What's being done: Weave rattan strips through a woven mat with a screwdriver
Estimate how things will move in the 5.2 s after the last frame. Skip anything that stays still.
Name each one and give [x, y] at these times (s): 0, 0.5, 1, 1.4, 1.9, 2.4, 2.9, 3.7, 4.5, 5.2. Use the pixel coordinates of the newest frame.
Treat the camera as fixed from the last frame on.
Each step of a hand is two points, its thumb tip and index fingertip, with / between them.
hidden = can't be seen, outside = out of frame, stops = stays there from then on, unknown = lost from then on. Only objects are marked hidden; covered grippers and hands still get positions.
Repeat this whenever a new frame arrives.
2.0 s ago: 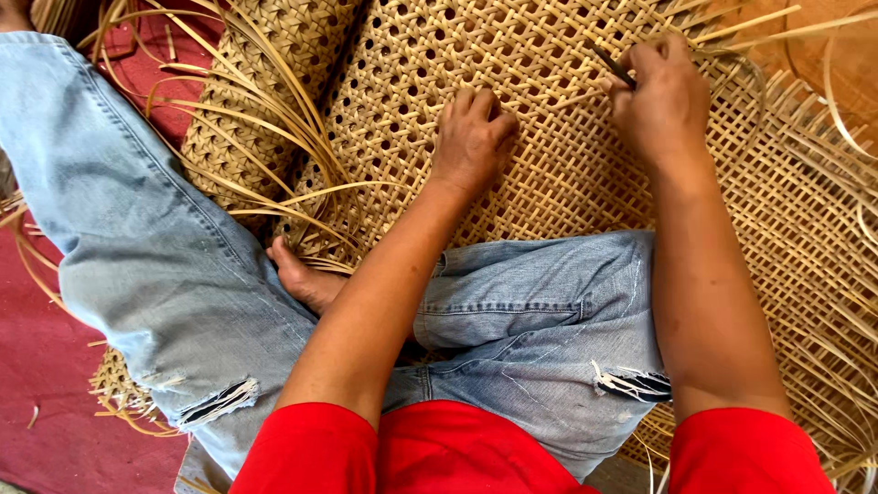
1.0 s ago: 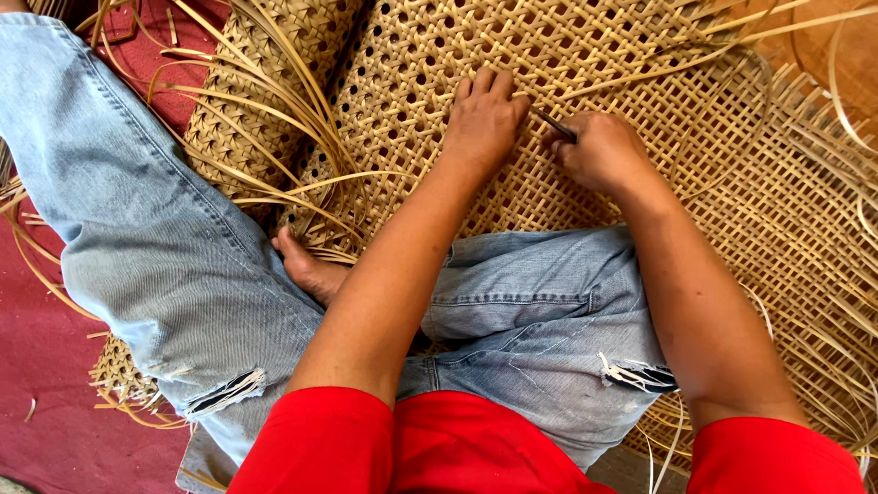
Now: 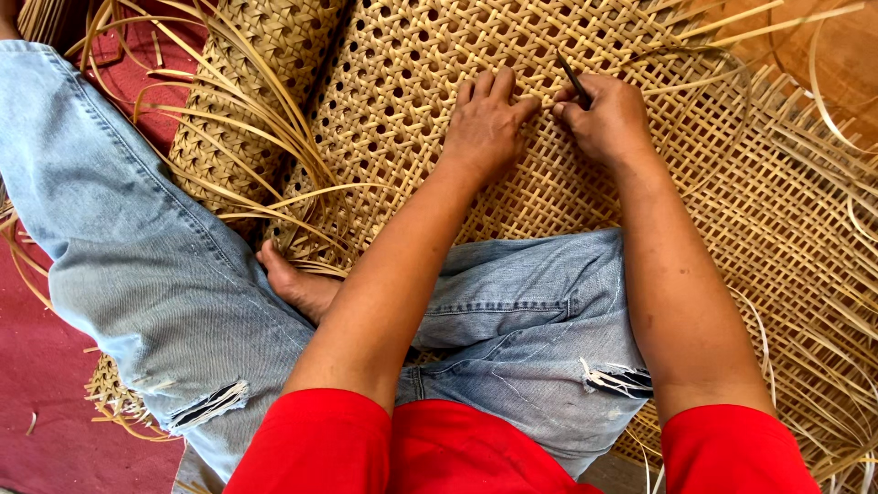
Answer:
red-handled screwdriver: [582, 95] [704, 80] [614, 100] [596, 89] [587, 85] [595, 82] [662, 93] [591, 86] outside outside
long thin rattan strip: [672, 88] [616, 98] [562, 126] [552, 114] [532, 122] [540, 124] [549, 116] [557, 94] [731, 72] [571, 118]
left hand: [522, 125]/[534, 108] [583, 136]/[569, 121] [526, 130]/[519, 153] [524, 135]/[523, 142] [527, 153]/[522, 165] [540, 152]/[534, 166] [533, 147]/[526, 162] [534, 121]/[541, 129] [617, 122]/[623, 89] [549, 148]/[540, 159]
right hand: [559, 108]/[558, 104] [642, 92]/[646, 93] [582, 118]/[586, 123] [574, 104]/[572, 105] [540, 112]/[584, 98] [546, 108]/[589, 111] [602, 91]/[619, 110] [569, 95]/[592, 86] outside [639, 64]/[684, 50]

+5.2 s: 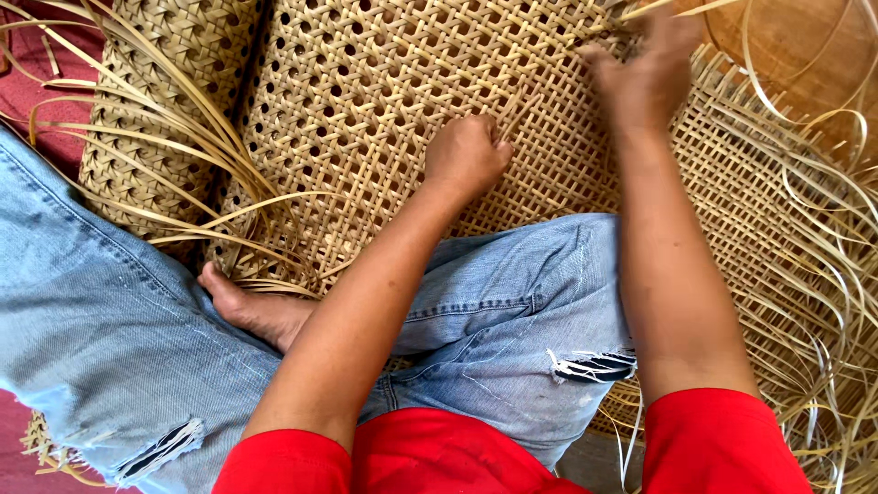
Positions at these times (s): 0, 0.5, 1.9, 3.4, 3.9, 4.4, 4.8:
red-handled screwdriver: [816, 180] [819, 235] [552, 129] [624, 71] [577, 59] [583, 60] [601, 59]
long thin rattan strip: [521, 113] [703, 202] [661, 142] [522, 83] [521, 86] [557, 62] [661, 53]
left hand: [502, 146]/[494, 157] [501, 145]/[493, 152] [516, 130]/[511, 143] [518, 108]/[519, 125] [511, 115]/[514, 130] [526, 85]/[536, 77] [533, 86]/[527, 78]
right hand: [584, 54]/[627, 39] [866, 166]/[848, 174] [546, 130]/[537, 90] [583, 69]/[597, 78] [578, 56]/[596, 72] [575, 60]/[588, 69] [758, 40]/[759, 35]

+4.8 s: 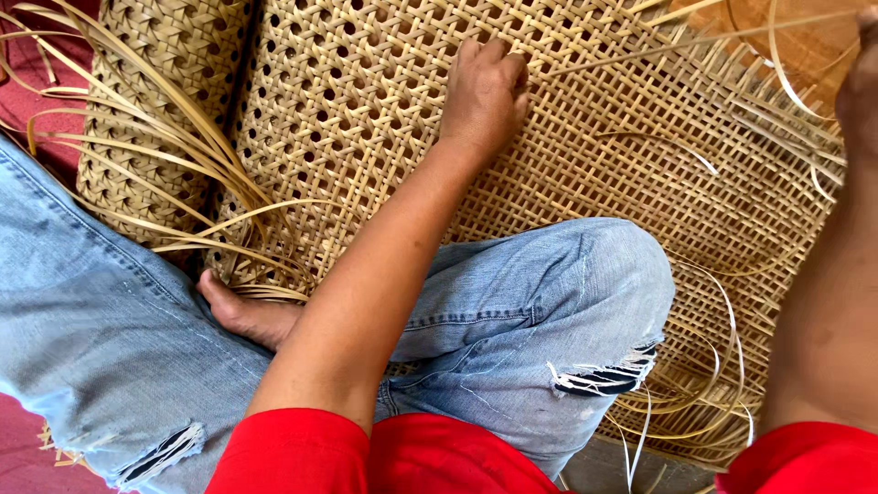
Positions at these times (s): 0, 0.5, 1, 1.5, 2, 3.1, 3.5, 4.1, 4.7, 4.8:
red-handled screwdriver: [602, 59] [627, 57] [586, 48] [676, 44] [599, 47] [589, 63] [588, 60] [603, 65] [669, 42] [651, 83]
long thin rattan strip: [672, 48] [570, 84] [545, 89] [551, 82] [564, 74] [558, 67] [550, 83] [558, 79] [610, 48] [617, 45]
left hand: [529, 89]/[523, 81] [551, 112]/[538, 116] [527, 120]/[527, 108] [524, 122]/[531, 114] [549, 103]/[547, 103] [543, 107]/[541, 92] [530, 116]/[537, 106] [542, 116]/[540, 105] [548, 83]/[568, 74] [569, 64]/[582, 62]
right hand: [780, 33]/[782, 27] [607, 66]/[602, 71] [554, 78]/[591, 77] [611, 55]/[621, 68] [583, 60]/[590, 26] [574, 63]/[583, 49] [567, 72]/[582, 68] [584, 66]/[582, 41] [645, 28]/[647, 37] [646, 25]/[655, 36]

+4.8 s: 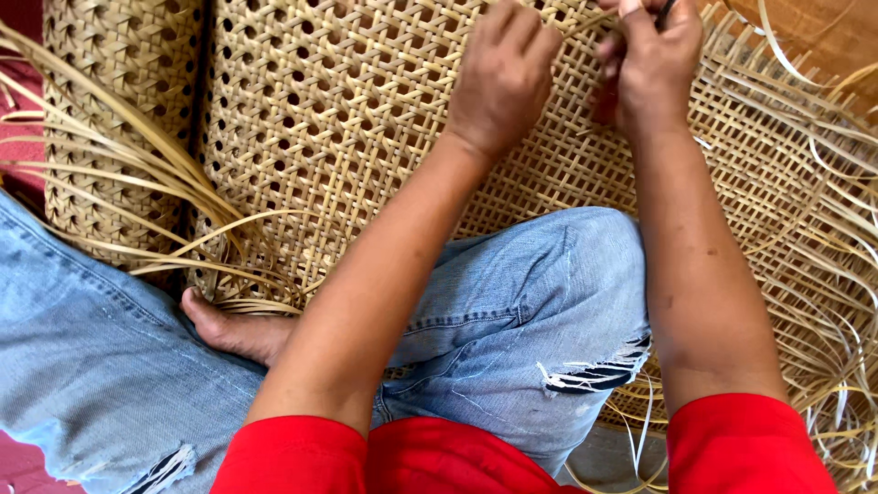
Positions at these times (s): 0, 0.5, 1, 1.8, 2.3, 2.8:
red-handled screwdriver: [628, 62] [791, 43] [593, 29] [692, 19] outside hidden
long thin rattan strip: [587, 23] [656, 17] [555, 54] [557, 43] [591, 11] [638, 0]
left hand: [537, 48]/[550, 45] [534, 65]/[548, 22] [536, 70]/[537, 80] [533, 92]/[541, 72] [556, 57]/[563, 58] [555, 41]/[553, 28]
right hand: outside/[629, 9] outside [572, 40]/[577, 42] [616, 24]/[634, 32] [615, 9]/outside outside

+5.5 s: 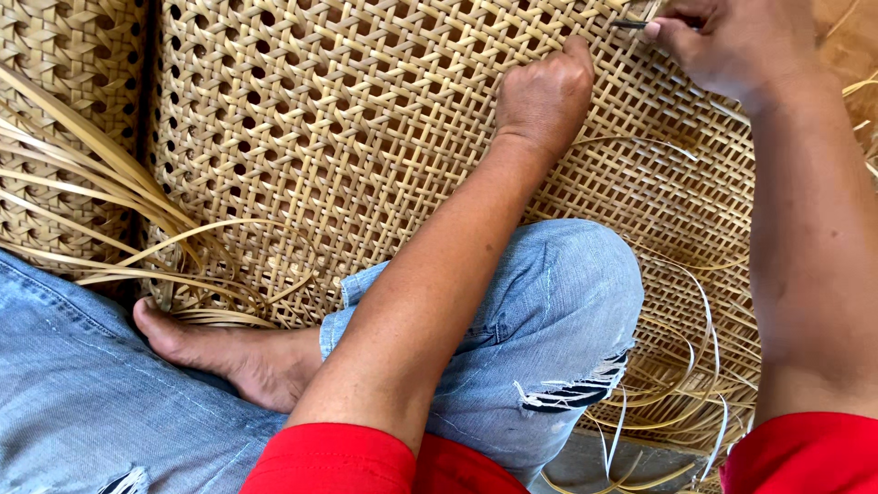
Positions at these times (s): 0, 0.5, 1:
red-handled screwdriver: [672, 23] [643, 22] [618, 21]
left hand: [561, 68]/[570, 67] [555, 81]/[561, 87] [556, 78]/[560, 78]

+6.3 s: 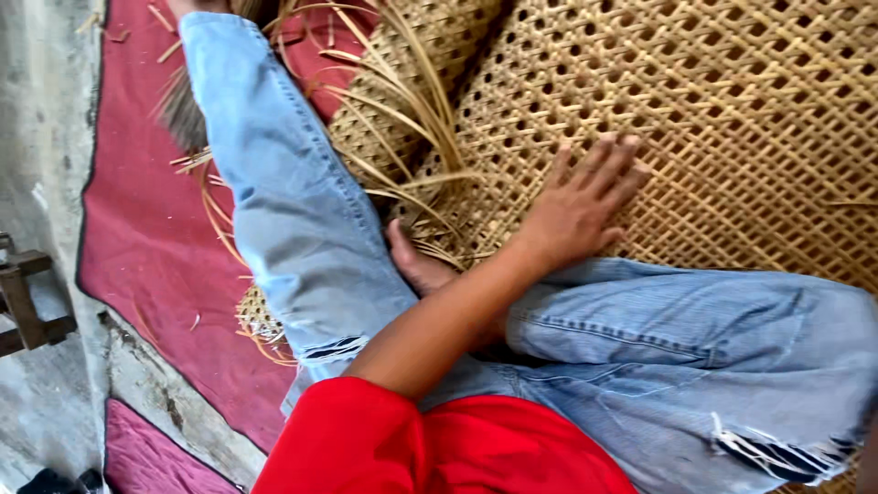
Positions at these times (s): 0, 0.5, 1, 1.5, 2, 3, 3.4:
red-handled screwdriver: hidden [469, 187] [428, 169] [530, 276] hidden hidden [500, 170]
long thin rattan strip: hidden hidden [384, 190] [451, 273] [466, 247] [258, 238] [247, 258]
left hand: [630, 236]/[646, 169] [415, 232]/[388, 174] [388, 218]/[373, 198] [414, 224]/[420, 189] [445, 277]/[446, 243] [414, 190]/[415, 199] [401, 195]/[405, 205]

